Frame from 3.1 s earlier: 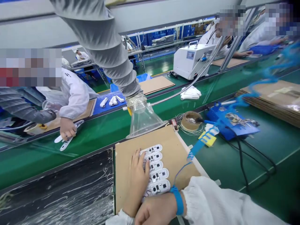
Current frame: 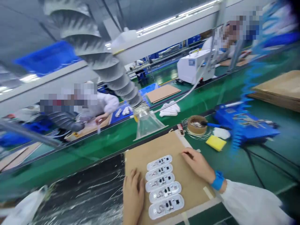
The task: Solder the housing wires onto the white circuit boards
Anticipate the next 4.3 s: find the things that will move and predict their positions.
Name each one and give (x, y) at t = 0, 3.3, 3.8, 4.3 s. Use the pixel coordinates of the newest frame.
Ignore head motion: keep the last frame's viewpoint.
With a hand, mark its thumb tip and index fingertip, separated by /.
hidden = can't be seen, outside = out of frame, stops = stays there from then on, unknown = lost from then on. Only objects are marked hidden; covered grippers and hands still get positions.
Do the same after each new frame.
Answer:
bunch of white plastic housings: (170, 109) hidden hidden (130, 122)
right hand: (182, 153)/(180, 155) (176, 139)/(175, 146) (176, 141)/(175, 147) (176, 143)/(175, 146)

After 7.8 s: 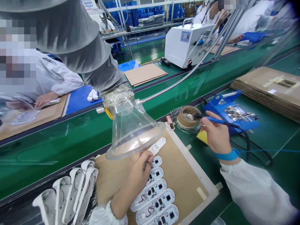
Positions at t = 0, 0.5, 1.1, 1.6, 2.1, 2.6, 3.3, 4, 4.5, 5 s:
blue soldering iron: (216, 121) (203, 144) (192, 147) (190, 147) (189, 147) (191, 146) (189, 147) (190, 147) (195, 147) (191, 149)
white plastic housing with wires: (154, 149) (157, 151) (154, 150) (155, 151) (154, 151) (154, 150) (154, 151) (154, 150) (152, 152) (147, 156)
left hand: (148, 157)/(152, 161) (152, 162)/(157, 166) (151, 161)/(156, 164) (152, 161)/(156, 162) (152, 160)/(156, 162) (152, 160)/(156, 161) (153, 159)/(155, 161) (153, 159)/(155, 161) (150, 161)/(153, 163) (146, 170)/(151, 166)
right hand: (202, 117)/(205, 113) (198, 144)/(195, 142) (184, 149)/(183, 150) (183, 148)/(182, 151) (183, 149)/(181, 150) (184, 149)/(182, 149) (182, 150)/(180, 149) (183, 150)/(181, 149) (186, 149)/(184, 149) (185, 150)/(182, 151)

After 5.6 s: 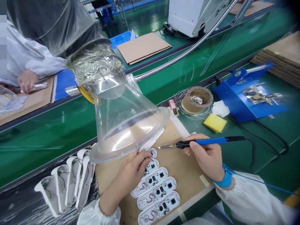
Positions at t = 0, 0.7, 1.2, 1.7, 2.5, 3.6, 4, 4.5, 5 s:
blue soldering iron: (200, 142) (199, 142) (198, 143) (194, 145) (195, 144) (193, 145) (192, 145) (192, 145) (196, 143)
right hand: (189, 140)/(186, 141) (188, 141)/(185, 141) (187, 142)/(184, 141) (182, 145)/(180, 144) (183, 143)/(181, 143) (182, 144)/(180, 144) (180, 144)/(178, 144) (181, 144)/(179, 144) (185, 142)/(182, 141)

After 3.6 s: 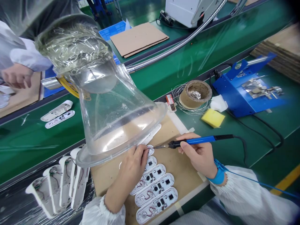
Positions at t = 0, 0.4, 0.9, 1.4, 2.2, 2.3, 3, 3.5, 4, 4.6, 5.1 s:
blue soldering iron: (191, 141) (190, 142) (190, 142) (194, 139) (195, 136) (195, 136) (195, 136) (192, 143) (190, 144) (193, 142) (194, 141)
right hand: (180, 141)/(178, 141) (177, 141)/(176, 141) (179, 141)/(177, 141) (182, 139)/(180, 138) (185, 135)/(181, 136) (185, 135)/(182, 137) (185, 135)/(182, 136) (180, 142)/(178, 143) (178, 143)/(176, 143) (181, 142)/(179, 142) (183, 141)/(180, 141)

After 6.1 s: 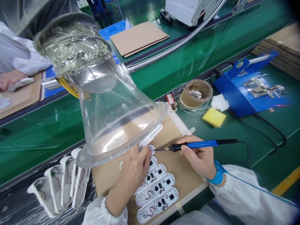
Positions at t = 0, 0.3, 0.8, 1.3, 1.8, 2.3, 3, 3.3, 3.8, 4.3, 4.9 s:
blue soldering iron: (193, 145) (198, 142) (202, 142) (201, 142) (191, 137) (189, 141) (202, 147) (204, 156) (200, 156) (198, 156) (196, 156)
white plastic housing with wires: (150, 137) (151, 137) (65, 128) (29, 140) stops
white plastic housing with wires: (82, 181) (82, 181) (78, 185) (75, 189) (153, 152) (164, 151) (148, 149) (147, 146) stops
left hand: (148, 152)/(149, 155) (147, 151)/(149, 154) (89, 141)/(92, 131) (81, 166)/(88, 168) (133, 154)/(138, 154) (158, 152)/(163, 155) (144, 163)/(149, 166) (146, 162)/(150, 163) stops
right hand: (181, 145)/(178, 144) (186, 141)/(182, 141) (188, 141)/(186, 142) (189, 140)/(186, 141) (179, 136)/(175, 129) (175, 141)/(171, 132) (187, 146)/(185, 138) (190, 155)/(186, 150) (186, 156)/(183, 154) (185, 157)/(180, 155) (183, 156)/(180, 154)

